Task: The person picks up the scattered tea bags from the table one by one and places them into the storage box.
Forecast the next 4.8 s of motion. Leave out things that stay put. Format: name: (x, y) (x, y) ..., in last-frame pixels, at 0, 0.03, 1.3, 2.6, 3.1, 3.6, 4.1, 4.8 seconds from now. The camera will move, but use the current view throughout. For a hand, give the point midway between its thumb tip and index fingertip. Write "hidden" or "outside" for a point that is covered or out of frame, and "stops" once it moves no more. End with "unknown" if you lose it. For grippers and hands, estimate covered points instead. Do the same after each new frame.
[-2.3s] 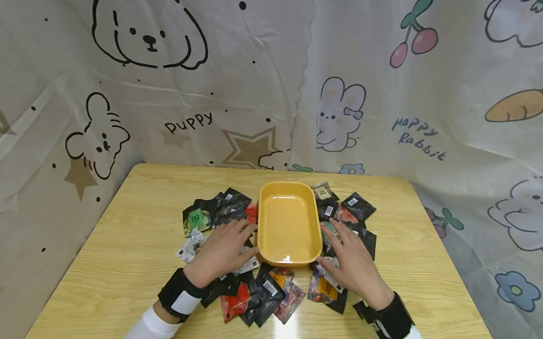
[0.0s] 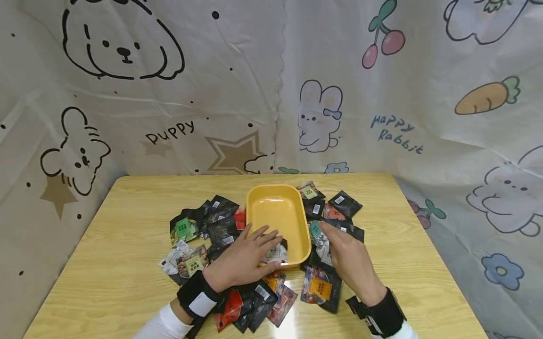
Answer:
tea bag with pale yellow label: (194, 263) (194, 263) (199, 263) (214, 223) (259, 218) (266, 225) stops
tea bag with orange label: (318, 287) (318, 287) (318, 287) (316, 288) (322, 284) (328, 255) (276, 249) (268, 245)
left hand: (275, 245) (274, 245) (205, 256) (211, 227) (249, 219) (263, 226) (233, 234) (234, 268)
right hand: (318, 228) (316, 226) (287, 227) (308, 287) (314, 282) (317, 251) (276, 235) (314, 229)

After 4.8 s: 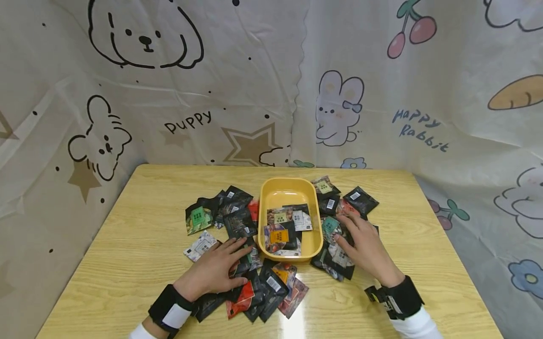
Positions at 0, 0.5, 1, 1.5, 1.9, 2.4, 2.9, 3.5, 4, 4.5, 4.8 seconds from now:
black tea bag with red picture: hidden hidden hidden hidden (219, 229) (276, 212) (281, 229) (272, 234) stops
black tea bag with barcode: (357, 236) (355, 237) (355, 237) (355, 238) (356, 237) (354, 238) (347, 224) (289, 235) stops
black tea bag with barcode: (374, 242) (374, 242) (374, 242) (374, 242) (374, 242) (374, 242) (374, 242) (374, 242) (374, 242) (357, 239) (356, 242)
left hand: (246, 259) (245, 263) (237, 255) (227, 256) (221, 234) (265, 213) (279, 219) (244, 213) (236, 216) (250, 228) (250, 229)
right hand: (328, 225) (341, 231) (343, 232) (348, 229) (350, 226) (347, 223) (335, 220) (284, 228) (315, 220) (341, 230) (343, 241)

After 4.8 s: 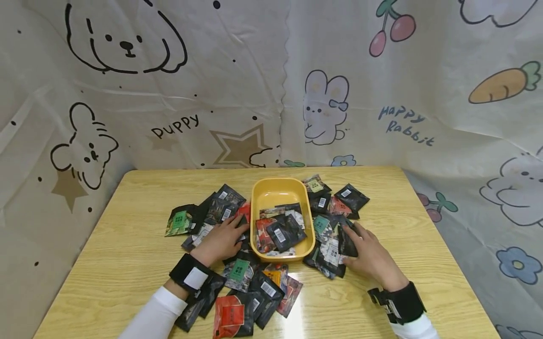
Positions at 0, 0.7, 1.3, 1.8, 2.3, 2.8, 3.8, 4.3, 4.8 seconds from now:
black tea bag with barcode: (240, 226) (231, 223) (234, 214) (268, 207) (274, 214) (271, 209) stops
black tea bag with barcode: (347, 239) (347, 231) (347, 231) (347, 222) (343, 220) (291, 199) (294, 210) stops
tea bag with green label: (239, 271) (239, 271) (239, 271) (239, 271) (239, 271) (239, 271) (240, 272) (235, 260) (241, 218)
left hand: (242, 231) (227, 223) (226, 215) (259, 206) (267, 206) (238, 213) (242, 266) (232, 259) (239, 218)
right hand: (335, 239) (338, 236) (339, 225) (342, 216) (334, 216) (286, 202) (297, 212) (305, 215) (313, 250)

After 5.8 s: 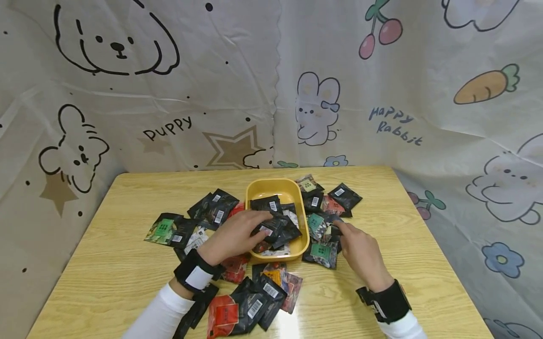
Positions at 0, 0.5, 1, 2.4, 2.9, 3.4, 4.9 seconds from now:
white patterned tea bag: (333, 226) (304, 206) (266, 199) stops
black tea bag with red picture: (235, 268) (235, 268) (235, 268) (221, 231) (241, 220) (242, 221) (271, 215)
black tea bag with barcode: (251, 308) (251, 308) (251, 308) (251, 308) (251, 308) (249, 302) (290, 207)
left hand: (266, 223) (237, 225) (227, 229) (219, 230) (235, 218) (237, 218) (264, 211)
right hand: (330, 227) (304, 205) (274, 206) (286, 226) (249, 307) (252, 295) (295, 210)

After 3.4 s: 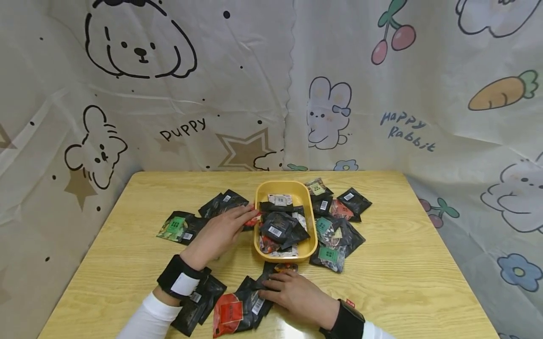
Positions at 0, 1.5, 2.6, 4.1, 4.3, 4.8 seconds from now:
black tea bag with red picture: (252, 219) (281, 215) stops
black tea bag with barcode: (257, 301) (300, 208) (289, 202) stops
black tea bag with barcode: (278, 290) (278, 290) (256, 278) (240, 243) (244, 234) (272, 214)
tea bag with orange label: (283, 269) (283, 269) (283, 269) (272, 282) (268, 284) (292, 253)
left hand: (247, 217) (273, 211) (253, 278) (233, 241) (237, 236) (265, 217)
right hand: (260, 294) (305, 211) (293, 216) (270, 282) (269, 278) (289, 252)

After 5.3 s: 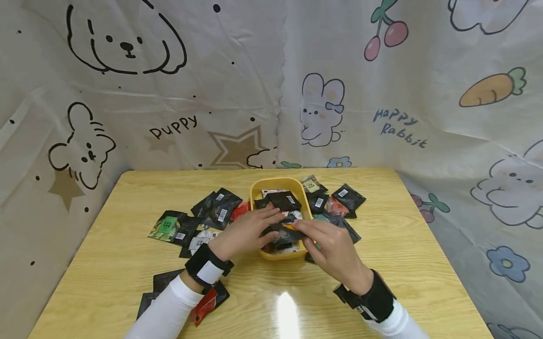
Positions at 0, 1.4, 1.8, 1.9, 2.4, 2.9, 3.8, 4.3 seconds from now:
bright red and black tea bag: (208, 301) (215, 284) (226, 258) (234, 240) (249, 219) (257, 210) (279, 220) (272, 216)
tea bag with teal label: (322, 220) (322, 220) (322, 220) (322, 220) (321, 226) (320, 219) (311, 205) (281, 235)
left hand: (275, 224) (215, 283) (219, 259) (226, 244) (238, 224) (244, 217) (276, 219) (234, 230)
right hand: (291, 228) (293, 218) (321, 224) (320, 229) (307, 225) (314, 217) (309, 208) (282, 232)

